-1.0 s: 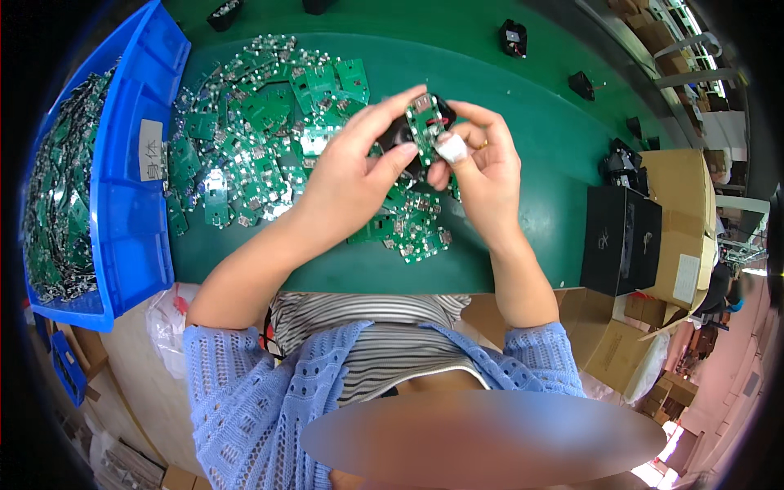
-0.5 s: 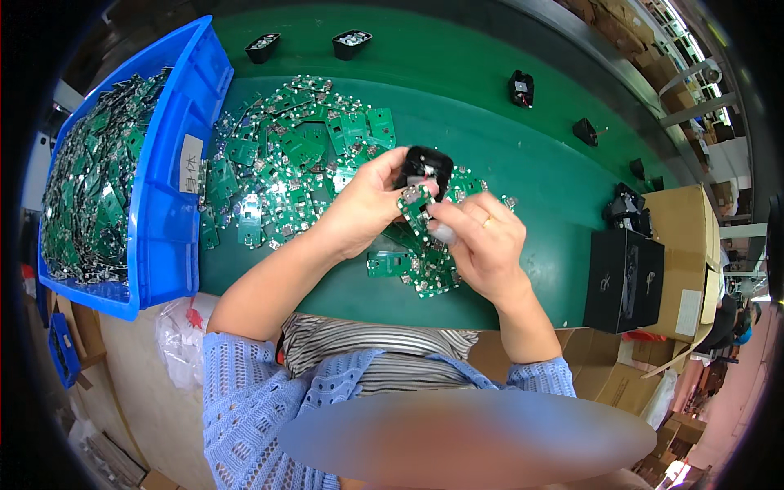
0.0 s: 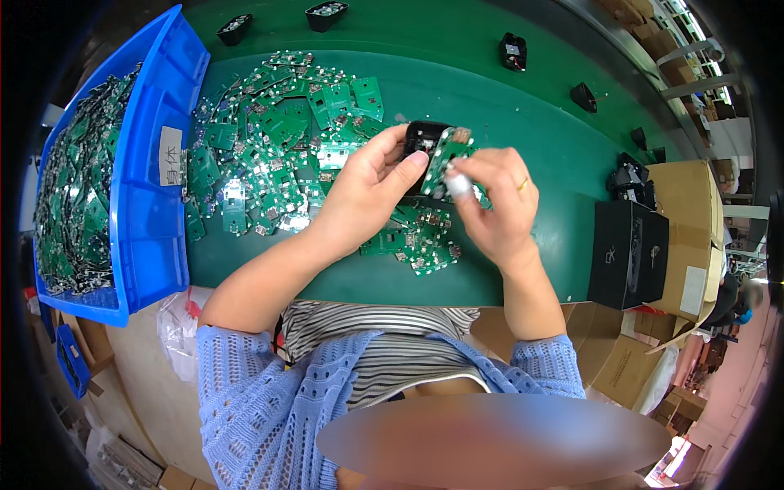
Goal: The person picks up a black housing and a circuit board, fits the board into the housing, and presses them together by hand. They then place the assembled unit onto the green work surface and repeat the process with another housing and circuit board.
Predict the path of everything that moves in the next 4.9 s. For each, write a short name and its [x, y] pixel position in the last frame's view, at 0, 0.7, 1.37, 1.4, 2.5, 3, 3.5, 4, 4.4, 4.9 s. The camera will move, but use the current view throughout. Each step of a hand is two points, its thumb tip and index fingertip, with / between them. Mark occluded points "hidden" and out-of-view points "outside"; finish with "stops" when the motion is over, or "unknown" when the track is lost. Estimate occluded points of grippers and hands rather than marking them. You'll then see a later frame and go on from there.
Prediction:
black plastic housing: [425, 157] [440, 159] [449, 142] [456, 127] hidden [432, 40] stops
green circuit board: [446, 160] [445, 155] [449, 138] [456, 124] hidden [433, 34] stops
black plastic housing: [513, 51] [513, 51] [513, 51] [513, 51] [498, 59] [471, 172] [455, 174] [447, 177] [455, 181] [444, 163]
green circuit board: hidden hidden hidden hidden hidden [502, 215] [521, 176] [489, 161] [457, 178] [432, 170]
left hand: [427, 159]/[432, 135] [439, 176]/[433, 131] [450, 132]/[444, 113] [454, 121]/[449, 103] [492, 60]/[479, 40] [453, 163]/[458, 158] [443, 156]/[443, 158] [440, 161]/[440, 158] [462, 176]/[456, 155] [430, 155]/[438, 125]
right hand: [449, 183]/[455, 168] [452, 183]/[453, 166] [451, 164]/[457, 113] [455, 155]/[461, 105] [510, 76]/[521, 62] [520, 221]/[516, 201] [541, 195]/[551, 177] [520, 182]/[529, 166] [481, 196]/[494, 168] [462, 168]/[470, 154]

